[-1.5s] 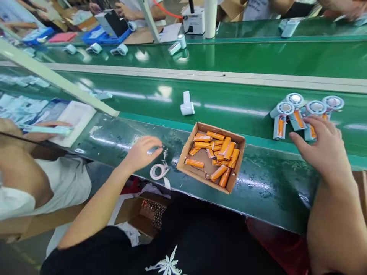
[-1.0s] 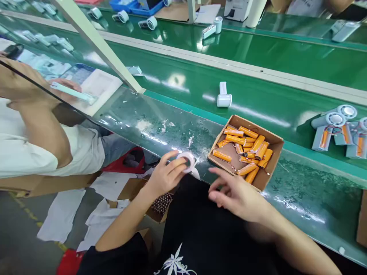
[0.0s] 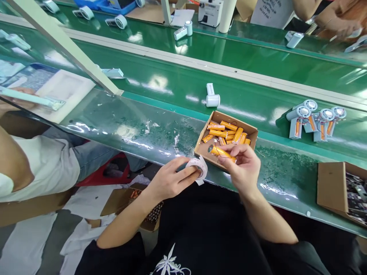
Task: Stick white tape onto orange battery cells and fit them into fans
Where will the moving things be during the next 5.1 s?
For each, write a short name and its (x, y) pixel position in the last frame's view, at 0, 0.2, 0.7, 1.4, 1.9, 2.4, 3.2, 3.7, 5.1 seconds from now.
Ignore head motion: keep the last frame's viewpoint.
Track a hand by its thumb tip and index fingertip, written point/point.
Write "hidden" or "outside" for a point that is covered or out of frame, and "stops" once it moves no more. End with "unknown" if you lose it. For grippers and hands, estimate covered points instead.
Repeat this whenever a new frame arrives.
white tape roll: (196, 169) (199, 170) (190, 168) (160, 143) (160, 143) (160, 143) (160, 143) (160, 143) (170, 144)
light blue handheld fan: (212, 96) (212, 96) (212, 96) (224, 94) (233, 113) (228, 108) (242, 107) (248, 108) (287, 109)
orange battery cell: (224, 154) (213, 166) (304, 132) (286, 174) (260, 120) (237, 108) hidden hidden (288, 115)
left hand: (192, 174)/(200, 174) (194, 175)/(204, 175) (190, 173)/(193, 170) (221, 108)/(223, 102) (223, 109)/(223, 112) (228, 106)/(230, 107) (241, 108)/(241, 108) (244, 108)/(244, 108) (167, 154)/(169, 152)
right hand: (215, 160)/(228, 160) (211, 172)/(215, 164) (290, 139)/(290, 127) (298, 171)/(304, 163) (276, 120)/(279, 108) (243, 108)/(244, 99) (237, 116)/(234, 116) (246, 116)/(243, 113) (278, 111)/(278, 112)

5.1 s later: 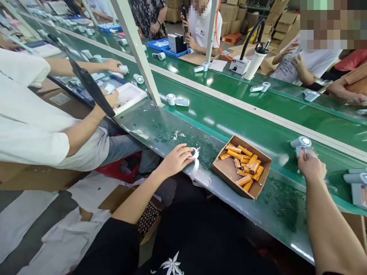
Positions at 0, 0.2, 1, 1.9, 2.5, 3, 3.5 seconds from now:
white tape roll: (193, 154) (200, 166) (211, 170) (219, 181) (230, 178) (184, 151) (182, 158)
orange battery cell: (303, 154) (306, 157) (318, 166) stops
orange battery cell: hidden hidden (236, 158) (236, 178) (261, 171) outside (343, 225)
light blue handheld fan: (177, 100) (177, 100) (177, 100) (177, 100) (177, 100) (177, 100) (217, 109)
left hand: (191, 160)/(193, 159) (204, 175)/(203, 174) (208, 175)/(216, 174) (220, 182)/(221, 183) (237, 182)/(234, 181) (191, 153)/(190, 152) (213, 112)/(213, 114)
right hand: (294, 148)/(293, 149) (266, 169)/(265, 172) (242, 154)/(236, 150) (237, 173)/(229, 171) (254, 171)/(264, 158) (359, 208)/outside (329, 213)/(350, 211)

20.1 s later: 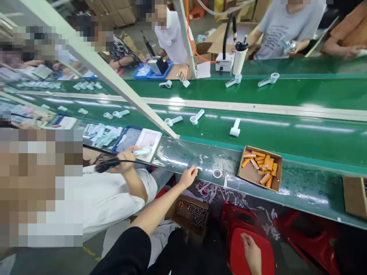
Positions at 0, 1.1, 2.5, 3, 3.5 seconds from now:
light blue handheld fan: (235, 128) (234, 120) hidden hidden hidden
light blue handheld fan: (197, 117) (180, 117) hidden hidden hidden
light blue handheld fan: (173, 121) (176, 114) hidden hidden hidden
red plastic stool: (247, 244) hidden (249, 237) outside outside
left hand: (197, 168)/(198, 173) (180, 125)/(177, 122) unknown

